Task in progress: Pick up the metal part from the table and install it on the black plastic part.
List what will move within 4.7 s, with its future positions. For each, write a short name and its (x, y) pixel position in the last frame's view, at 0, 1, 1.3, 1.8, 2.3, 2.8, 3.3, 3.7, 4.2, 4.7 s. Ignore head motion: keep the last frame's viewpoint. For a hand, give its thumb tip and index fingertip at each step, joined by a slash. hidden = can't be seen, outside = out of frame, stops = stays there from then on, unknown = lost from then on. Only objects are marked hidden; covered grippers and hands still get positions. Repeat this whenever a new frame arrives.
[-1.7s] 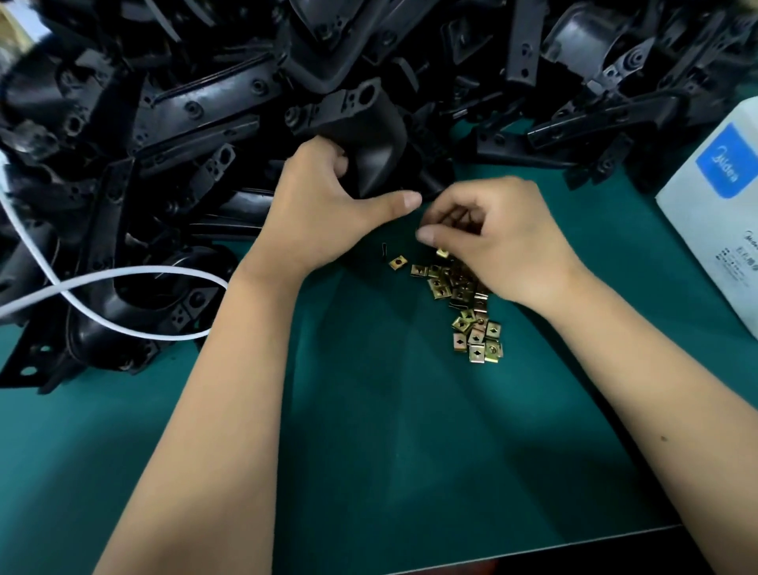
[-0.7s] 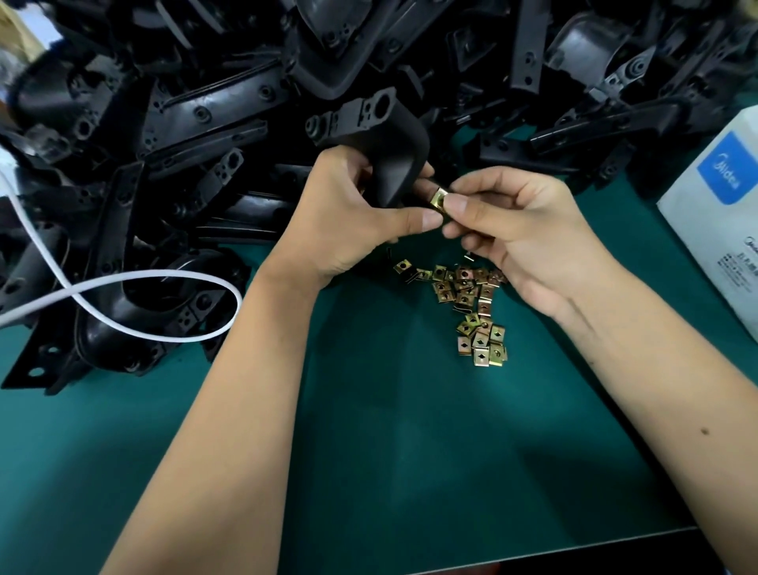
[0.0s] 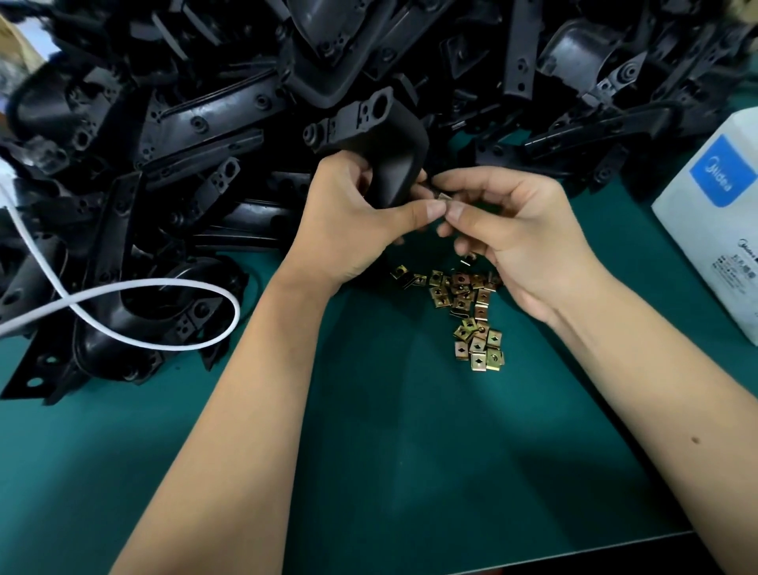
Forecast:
black plastic bracket: (391, 145) (387, 145) (368, 141) (397, 188) (415, 212) (418, 212) (421, 213) (420, 212) (418, 202) (362, 156)
brass clip nut: (444, 198) (430, 203) (457, 191) (457, 189) (460, 219) (460, 219) (458, 218) (461, 221) (452, 229) (387, 146)
left hand: (438, 208)/(418, 186) (428, 213)/(424, 191) (414, 210)/(396, 212) (431, 181)/(404, 236) (446, 232)/(405, 249) (443, 243)/(429, 246) (446, 240)/(432, 241) (446, 240)/(427, 244) (452, 231)/(388, 251) (383, 153)/(329, 213)
right hand: (446, 214)/(439, 186) (442, 205)/(439, 199) (466, 197)/(458, 187) (464, 195)/(458, 181) (461, 201)/(460, 231) (461, 200)/(460, 228) (451, 208)/(451, 232) (459, 204)/(460, 229) (450, 203)/(452, 232) (421, 225)/(423, 209)

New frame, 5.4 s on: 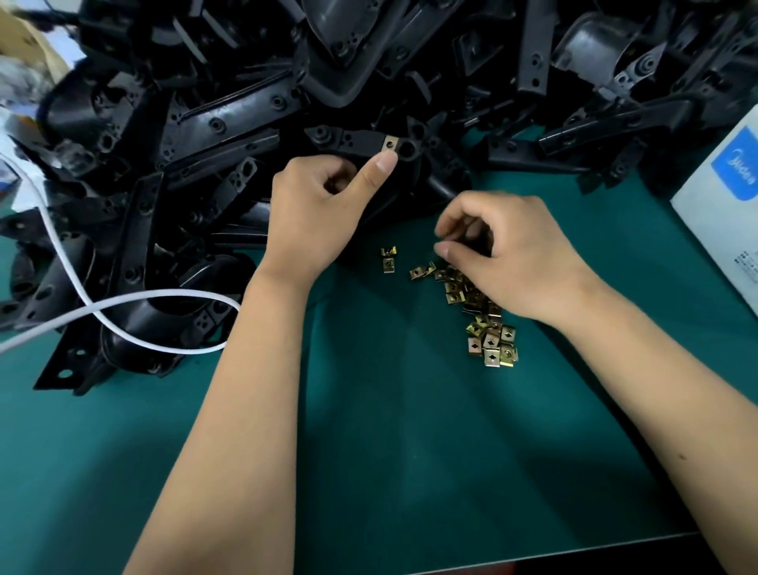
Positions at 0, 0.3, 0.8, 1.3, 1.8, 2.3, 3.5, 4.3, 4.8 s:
black plastic bracket: (365, 152) (368, 152) (428, 228) (427, 224) (446, 272) (444, 272) (456, 273) (430, 238) (454, 250)
brass clip nut: (391, 143) (395, 147) (470, 239) (467, 217) (483, 266) (480, 265) (497, 265) (466, 212) (495, 218)
brass clip nut: (417, 273) (418, 273) (474, 193) (473, 189) (462, 203) (456, 225) (462, 230) (427, 197) (453, 199)
left hand: (390, 152)/(330, 210) (396, 155)/(335, 212) (445, 252)/(444, 232) (431, 216)/(436, 207) (453, 250)/(444, 238) (455, 247)/(444, 236) (465, 246)/(454, 223) (437, 205)/(426, 196) (464, 207)/(457, 198)
right hand: (435, 248)/(436, 242) (413, 280)/(414, 268) (481, 194)/(473, 183) (478, 203)/(468, 180) (469, 205)/(462, 201) (463, 216)/(449, 218) (467, 221)/(464, 195) (446, 229)/(460, 216) (475, 235)/(495, 229)

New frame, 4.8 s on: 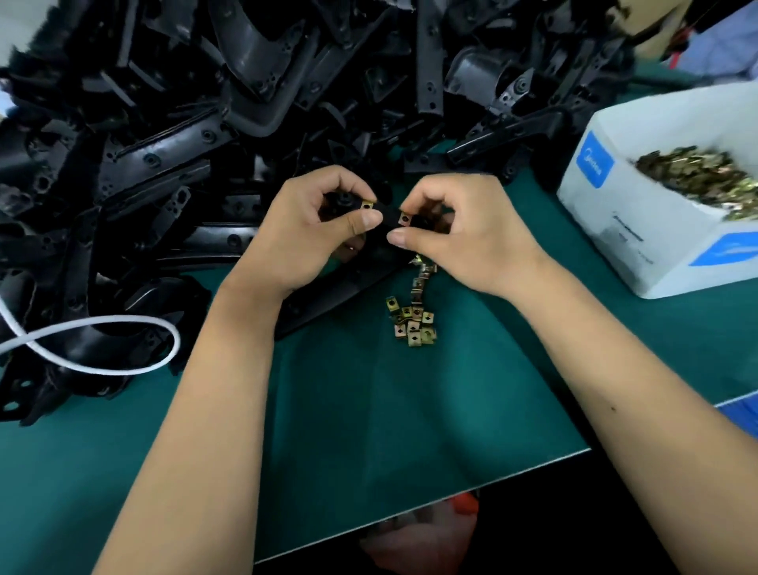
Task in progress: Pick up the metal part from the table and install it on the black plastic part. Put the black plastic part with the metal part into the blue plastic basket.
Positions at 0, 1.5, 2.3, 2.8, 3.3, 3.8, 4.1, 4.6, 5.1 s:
black plastic bracket: (373, 249) outside hidden hidden hidden hidden hidden hidden hidden
black plastic bracket: hidden hidden hidden hidden (259, 126) (400, 181) (346, 150) (207, 157) (233, 174)
left hand: (379, 212)/(372, 205) outside (356, 213)/(364, 210) (328, 233)/(325, 207) (255, 171)/(308, 173) (369, 201)/(354, 211) (320, 174)/(319, 188) (167, 166)/(284, 170) (245, 167)/(306, 181)
right hand: (390, 235)/(406, 229) outside (405, 215)/(400, 168) (376, 235)/(367, 227) (368, 269)/(376, 267) (352, 206)/(354, 214) (341, 241)/(352, 232) (330, 290)/(336, 275) (364, 230)/(366, 229)

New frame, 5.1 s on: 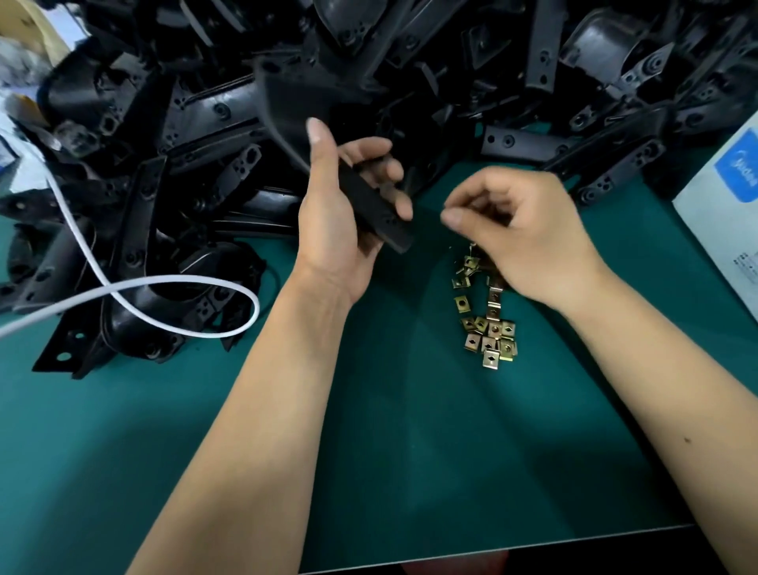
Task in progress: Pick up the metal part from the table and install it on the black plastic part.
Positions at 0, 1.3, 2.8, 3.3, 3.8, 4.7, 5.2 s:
black plastic bracket: (310, 136) (390, 267) (408, 256) (364, 204) (368, 217) (394, 209) (397, 212)
brass clip nut: (447, 215) (457, 222) (450, 210) (370, 149) (392, 177) (418, 172) (421, 177)
brass clip nut: hidden hidden (437, 269) (437, 269) (441, 245) (453, 202) (451, 212)
left hand: (324, 129)/(388, 154) (435, 219)/(427, 213) (427, 219)/(431, 191) (350, 157)/(364, 154) (366, 169)/(391, 189) (431, 217)/(423, 188) (435, 221)/(427, 195)
right hand: (443, 218)/(446, 217) (453, 231)/(443, 212) (456, 189)/(462, 236) (434, 248)/(445, 241) (431, 245)/(444, 248) (454, 189)/(446, 220) (448, 194)/(466, 230)

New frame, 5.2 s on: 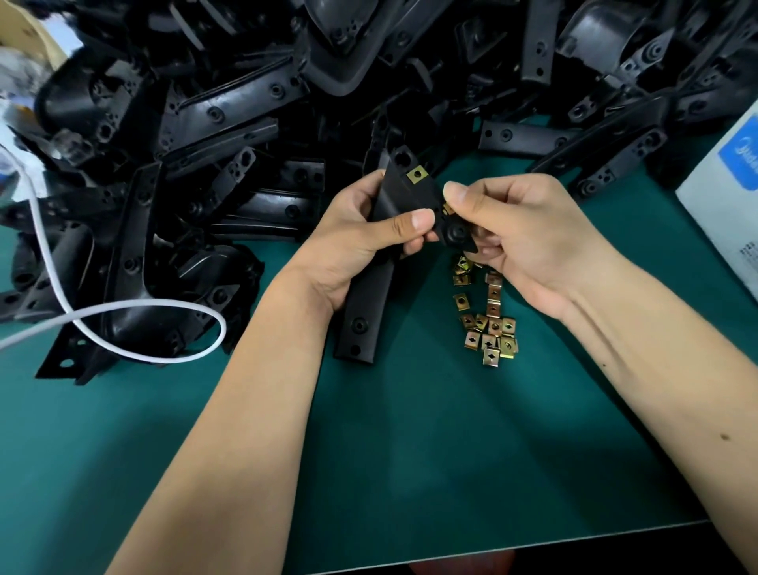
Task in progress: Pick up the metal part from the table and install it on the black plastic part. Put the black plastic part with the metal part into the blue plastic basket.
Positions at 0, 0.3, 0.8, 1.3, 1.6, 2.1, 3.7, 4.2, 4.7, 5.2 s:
black plastic bracket: (393, 211) (391, 207) (378, 196) (381, 197) (380, 191) (397, 226) hidden hidden outside hidden
brass clip nut: (417, 174) (416, 171) (387, 154) (392, 156) (395, 157) (407, 163) hidden hidden hidden hidden
brass clip nut: (448, 209) (446, 202) (426, 171) (428, 180) (430, 182) (441, 188) hidden hidden hidden hidden
left hand: (432, 219)/(424, 193) (433, 213)/(422, 189) (414, 188)/(402, 176) (417, 189)/(400, 182) (414, 184)/(401, 173) (404, 177)/(408, 167) unknown
right hand: (444, 191)/(462, 227) (454, 172)/(448, 219) (446, 169)/(447, 192) (434, 185)/(439, 187) (432, 190)/(438, 192) (431, 190)/(433, 193) unknown

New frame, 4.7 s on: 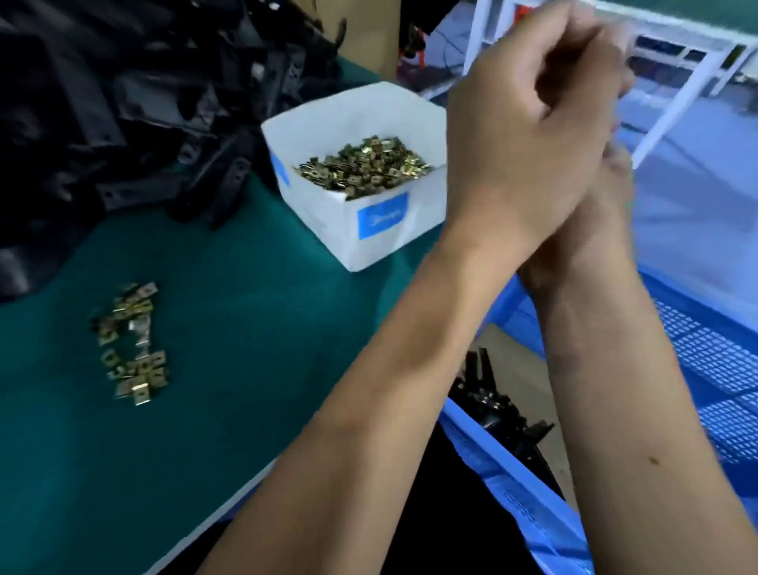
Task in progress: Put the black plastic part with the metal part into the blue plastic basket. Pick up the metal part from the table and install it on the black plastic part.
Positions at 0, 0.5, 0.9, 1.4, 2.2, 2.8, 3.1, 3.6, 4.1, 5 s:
black plastic bracket: hidden hidden outside outside (19, 285) (9, 292) (6, 293) (1, 287) outside (5, 287)
brass clip nut: hidden hidden hidden hidden (66, 267) (31, 271) (40, 261) (49, 271) (45, 277) (35, 295)

